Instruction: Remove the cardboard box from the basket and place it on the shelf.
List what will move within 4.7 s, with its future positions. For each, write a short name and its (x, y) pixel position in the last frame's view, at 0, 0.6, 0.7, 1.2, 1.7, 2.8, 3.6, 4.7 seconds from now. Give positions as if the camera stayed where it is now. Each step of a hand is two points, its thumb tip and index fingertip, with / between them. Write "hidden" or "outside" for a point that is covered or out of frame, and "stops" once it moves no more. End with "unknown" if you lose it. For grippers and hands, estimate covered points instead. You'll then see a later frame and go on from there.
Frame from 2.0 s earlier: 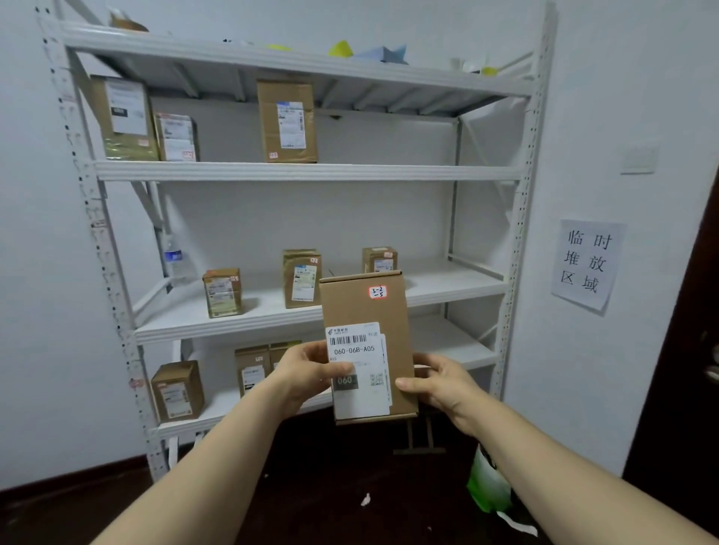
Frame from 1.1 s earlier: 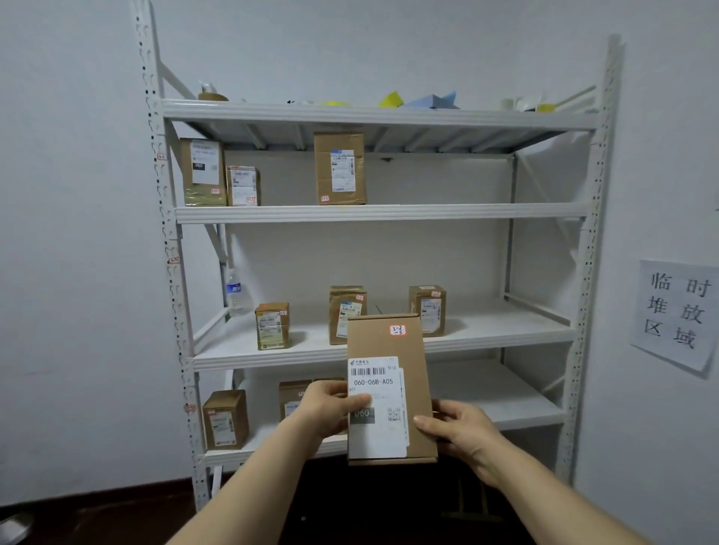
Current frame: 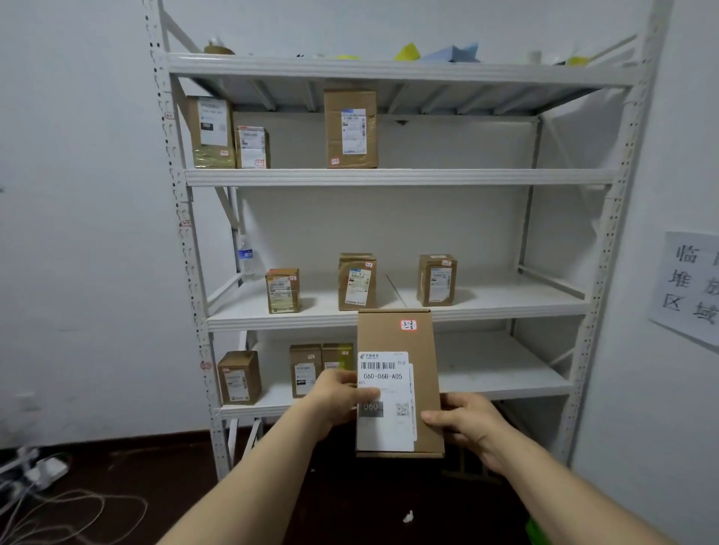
flat brown cardboard box with white label: (398, 384) (382, 390) (383, 390) (385, 393) (383, 403) (397, 409) (352, 392) (302, 325)
left hand: (378, 396)/(376, 386) (364, 402)/(363, 391) (364, 402)/(363, 391) (367, 404)/(365, 393) (370, 406)/(364, 404) (382, 412)/(376, 409) (339, 400)/(332, 393) (294, 333)/(293, 332)
right hand: (420, 422)/(420, 405) (403, 424)/(405, 408) (404, 423)/(405, 407) (407, 431)/(407, 409) (406, 439)/(405, 415) (418, 447)/(416, 422) (375, 381)/(392, 360) (320, 325)/(325, 317)

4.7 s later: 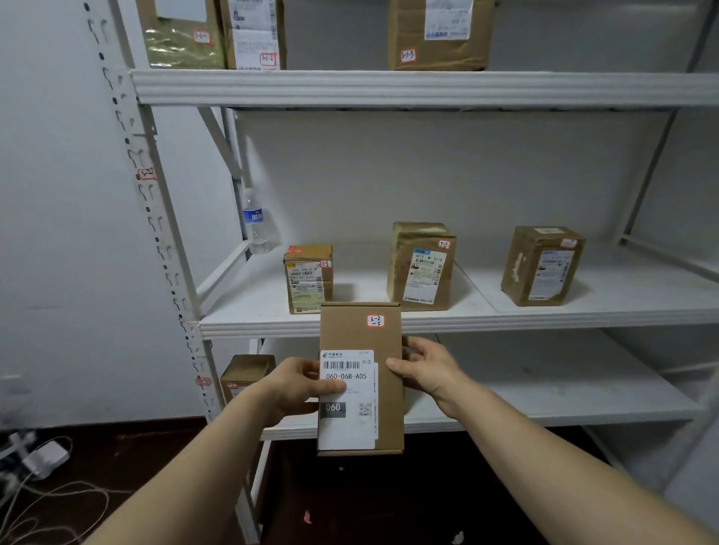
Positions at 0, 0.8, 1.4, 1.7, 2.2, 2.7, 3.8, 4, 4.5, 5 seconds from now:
flat brown cardboard box with white label: (361, 379) (376, 371) (482, 313) (510, 261) (484, 255) (485, 257) (484, 272) stops
left hand: (345, 388)/(341, 383) (356, 387)/(346, 377) (406, 321)/(395, 307) (404, 304)/(384, 287) (416, 305)/(396, 293) (415, 300)/(402, 296) (438, 308)/(419, 303) (478, 332)/(468, 318) outside unknown
right hand: (387, 368)/(391, 345) (382, 350)/(389, 336) (483, 308)/(490, 289) (515, 259)/(530, 238) (494, 264)/(500, 249) (484, 290)/(485, 272) (509, 318)/(518, 306) (544, 340)/(553, 333) outside unknown

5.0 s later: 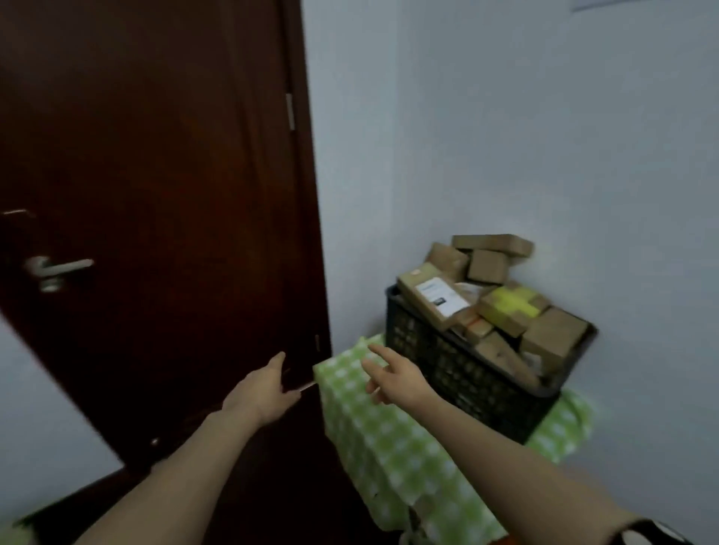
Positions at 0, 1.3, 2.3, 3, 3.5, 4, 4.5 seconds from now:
taped brown cardboard box with white label: (434, 297) (433, 279) (213, 346) outside outside outside outside
left hand: (302, 390)/(282, 344) (423, 293)/(419, 292) (194, 373)/(164, 356) outside outside outside unknown
right hand: (361, 360)/(365, 346) (453, 284)/(455, 283) (238, 354)/(230, 328) (51, 504)/(37, 465) outside outside outside

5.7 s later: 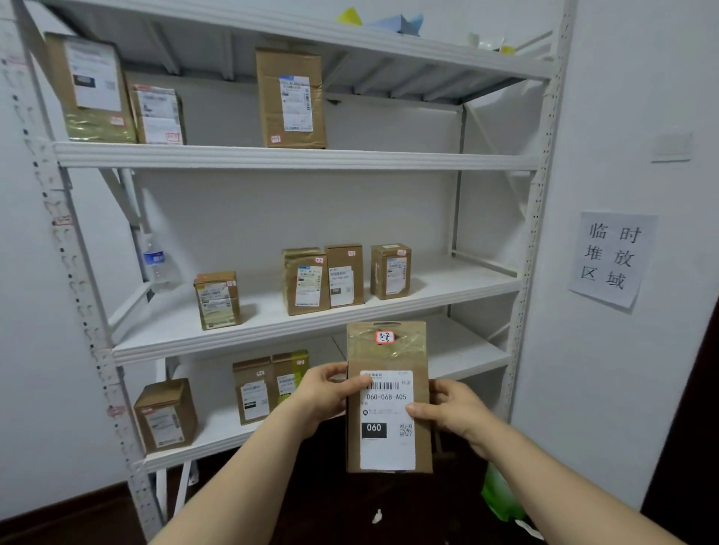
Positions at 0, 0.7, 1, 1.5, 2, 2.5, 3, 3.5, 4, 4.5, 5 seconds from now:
taped brown cardboard box with white label: (388, 397) (339, 343) (330, 338) (332, 332) (318, 330) (270, 282) (249, 279) (254, 273) stops
left hand: (371, 381)/(358, 369) (324, 333)/(318, 336) (318, 329)/(312, 333) (321, 323)/(316, 327) (308, 329)/(302, 326) (222, 292)/(217, 272) (216, 298)/(218, 269) (213, 297)/(215, 270) (214, 295)/(221, 270) (215, 294)/(218, 266) (217, 294)/(210, 260)
right hand: (407, 412)/(412, 392) (352, 343)/(352, 336) (342, 337)/(343, 330) (343, 330)/(344, 325) (331, 316)/(325, 297) (277, 273)/(265, 254) (254, 271)/(251, 253) (260, 265)/(256, 250) (262, 263)/(258, 249) (259, 264)/(258, 245) (252, 264)/(251, 238)

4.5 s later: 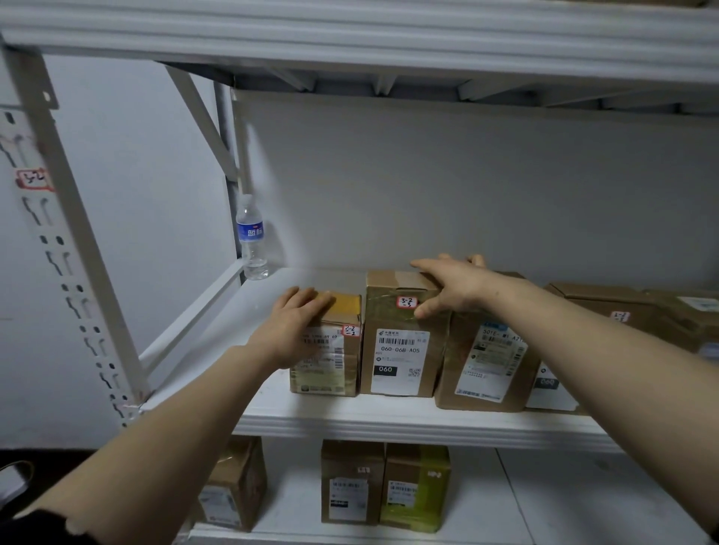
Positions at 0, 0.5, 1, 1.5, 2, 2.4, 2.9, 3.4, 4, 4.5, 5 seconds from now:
left hand: (314, 343)/(328, 286) (317, 351)/(315, 277) (327, 352)/(319, 276) (512, 470)/(514, 394) unknown
right hand: (408, 307)/(408, 258) (392, 309)/(398, 244) (436, 259)/(434, 240) (707, 503)/(718, 444) unknown

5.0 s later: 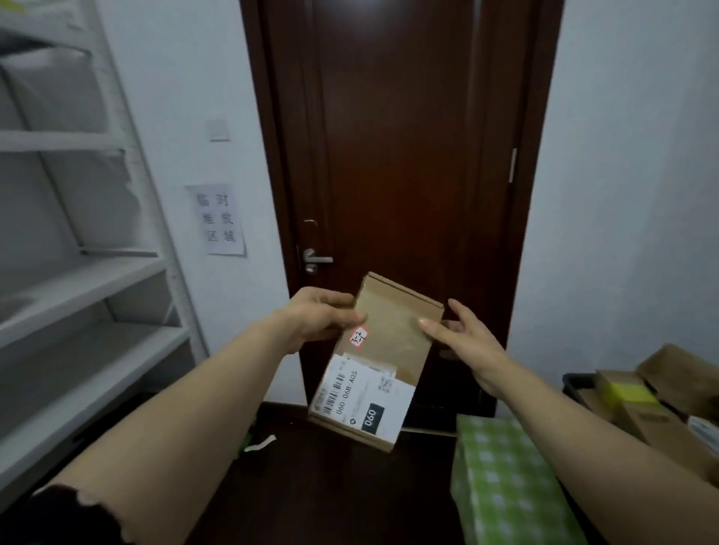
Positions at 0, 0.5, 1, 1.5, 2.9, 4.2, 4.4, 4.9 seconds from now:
flat cardboard mailer box with label at one end: (376, 361) (259, 329) (179, 369) (129, 400) (42, 483) outside (6, 399) (11, 392)
left hand: (365, 319)/(357, 304) (175, 351)/(167, 353) (91, 416)/(92, 397) (25, 454)/(30, 435) outside outside outside outside
right hand: (417, 322)/(446, 299) (307, 316)/(315, 302) (233, 352)/(244, 338) (187, 382)/(197, 364) (111, 452)/(124, 431) (54, 391)/(57, 384) (65, 366)/(65, 364) (67, 361)/(64, 361)

